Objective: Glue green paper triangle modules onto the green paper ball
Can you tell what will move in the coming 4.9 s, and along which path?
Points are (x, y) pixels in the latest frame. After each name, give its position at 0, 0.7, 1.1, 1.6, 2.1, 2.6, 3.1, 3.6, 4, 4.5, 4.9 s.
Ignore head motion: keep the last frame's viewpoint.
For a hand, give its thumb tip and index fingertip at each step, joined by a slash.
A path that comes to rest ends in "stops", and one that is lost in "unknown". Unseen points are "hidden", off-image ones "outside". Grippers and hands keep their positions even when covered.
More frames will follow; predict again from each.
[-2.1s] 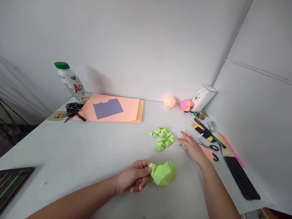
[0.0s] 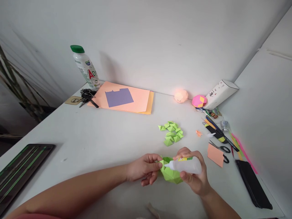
green paper ball: (171, 173) (171, 172) (170, 172) (170, 172) (170, 172) (171, 172) (173, 166) (173, 167) (173, 169) (173, 179) (173, 181)
small glue bottle with yellow label: (186, 165) (187, 165) (187, 167) (187, 167) (186, 168) (188, 164) (208, 138) (195, 139) (195, 141) (193, 138) (193, 138)
left hand: (165, 163)/(162, 167) (165, 164)/(161, 167) (164, 163)/(162, 166) (165, 164)/(161, 167) (164, 163)/(161, 166) (164, 165)/(161, 167) (162, 165)/(160, 166) (163, 166)/(160, 168) (164, 169)/(160, 170) (164, 173)/(163, 177) (163, 177)/(165, 180)
right hand: (184, 172)/(184, 159) (184, 173)/(185, 159) (183, 176)/(184, 161) (183, 176)/(185, 161) (181, 179)/(183, 162) (184, 171)/(186, 158) (201, 141)/(209, 136) (192, 141)/(190, 140) (190, 141)/(187, 140) (171, 167)/(165, 170) (169, 177)/(166, 173)

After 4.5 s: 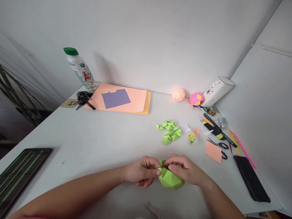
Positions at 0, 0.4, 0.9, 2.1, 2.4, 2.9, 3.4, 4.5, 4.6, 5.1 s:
green paper ball: (171, 176) (172, 179) (172, 185) (171, 182) (171, 181) (171, 181) (172, 182) (172, 185) stops
left hand: (162, 172)/(162, 175) (161, 175)/(163, 178) (161, 177)/(163, 180) (160, 177)/(163, 180) (160, 176)/(164, 181) (161, 175)/(164, 180) (161, 175)/(163, 181) stops
right hand: (169, 166)/(164, 168) (167, 175)/(164, 171) (168, 184)/(168, 176) (166, 177)/(166, 176) (166, 174)/(164, 173) (167, 174)/(165, 175) (167, 174)/(165, 177) (165, 175)/(166, 178) (165, 176)/(166, 178) (164, 175)/(165, 175)

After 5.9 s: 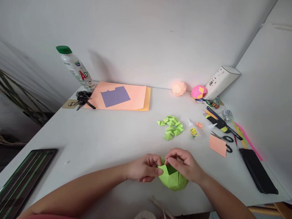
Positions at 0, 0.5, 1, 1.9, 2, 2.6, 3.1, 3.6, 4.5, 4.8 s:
green paper ball: (173, 176) (174, 173) (173, 157) (167, 151) (168, 151) (169, 154) (173, 163) (173, 166) (170, 159) (166, 150)
left hand: (164, 172)/(157, 169) (165, 178)/(161, 172) (159, 166)/(159, 171) (161, 157)/(156, 161) (160, 154)/(156, 159) (161, 156)/(159, 156) (159, 178)/(166, 175) (158, 162)/(168, 155) (163, 170)/(166, 164) (159, 159)/(161, 151)
right hand: (168, 159)/(167, 161) (174, 150)/(171, 157) (189, 135)/(179, 140) (180, 138)/(170, 137) (180, 140)/(171, 137) (176, 146)/(174, 151) (181, 154)/(172, 142) (180, 154)/(174, 142) (177, 152)/(174, 141) (167, 165)/(167, 155)

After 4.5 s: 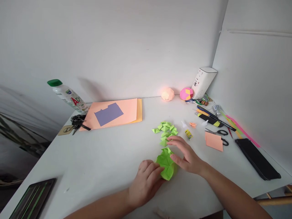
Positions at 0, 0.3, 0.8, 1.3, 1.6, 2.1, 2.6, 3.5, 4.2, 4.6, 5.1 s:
green paper ball: (166, 164) (161, 156) (158, 150) (158, 150) (159, 152) (166, 162) (166, 168) (165, 175) (166, 170) (166, 172) (166, 174)
small glue bottle with yellow label: (188, 132) (188, 132) (188, 132) (188, 132) (188, 132) (187, 132) (192, 126) (177, 164) (182, 159) (180, 160) (179, 165)
left hand: (162, 177)/(164, 169) (157, 166)/(158, 158) (154, 164)/(158, 158) (156, 162)/(158, 162) (156, 169)/(159, 172) (160, 167)/(158, 166) (160, 165)/(158, 166) (161, 170)/(163, 169) (159, 167)/(161, 167) (160, 168)/(161, 169) (160, 168)/(162, 170)
right hand: (172, 156)/(167, 145) (164, 171)/(163, 160) (166, 160)/(165, 161) (167, 159)/(167, 162) (169, 159)/(168, 162) (183, 134)/(182, 130) (188, 128)/(190, 122) (173, 170)/(177, 160) (178, 164)/(177, 154) (177, 166)/(174, 155) (177, 176)/(173, 158)

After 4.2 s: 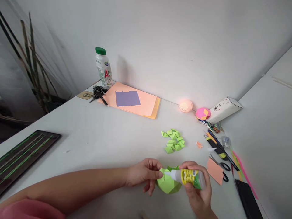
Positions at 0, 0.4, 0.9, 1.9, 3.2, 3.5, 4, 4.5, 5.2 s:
green paper ball: (169, 181) (168, 183) (167, 184) (167, 184) (168, 183) (168, 183) (170, 181) (171, 184) (169, 190)
small glue bottle with yellow label: (188, 177) (186, 177) (186, 181) (185, 183) (189, 178) (186, 177) (204, 149) (194, 152) (195, 153)
left hand: (165, 174)/(162, 174) (165, 176)/(162, 176) (164, 176)/(162, 177) (165, 175)/(161, 175) (164, 173)/(162, 175) (164, 174)/(162, 175) (163, 175)/(160, 175) (164, 178)/(161, 179) (164, 180)/(162, 182)
right hand: (189, 181)/(190, 170) (189, 183)/(187, 170) (188, 193)/(186, 173) (184, 195)/(186, 176) (191, 189)/(189, 172) (187, 189)/(188, 171) (201, 149)/(207, 151) (191, 151)/(197, 158) (169, 179)/(172, 187)

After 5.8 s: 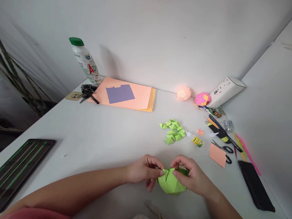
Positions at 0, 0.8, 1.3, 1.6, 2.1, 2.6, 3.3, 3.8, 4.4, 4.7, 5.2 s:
green paper ball: (172, 181) (172, 184) (172, 186) (172, 186) (173, 183) (173, 183) (172, 183) (172, 184) (171, 185) (171, 184) (170, 164)
left hand: (166, 172)/(165, 176) (167, 176)/(166, 180) (166, 177)/(165, 180) (166, 176)/(164, 180) (166, 176)/(165, 178) (165, 175)/(165, 178) (166, 175)/(165, 177) (168, 177)/(165, 180) (169, 177)/(165, 182) (167, 177)/(164, 182) (160, 154)/(163, 147)
right hand: (174, 172)/(172, 171) (171, 175)/(172, 180) (171, 176)/(173, 180) (172, 174)/(173, 179) (175, 177)/(167, 173) (175, 176)/(169, 175) (171, 174)/(167, 175) (169, 173)/(166, 175) (169, 172)/(165, 176) (170, 170)/(166, 172) (178, 165)/(176, 162)

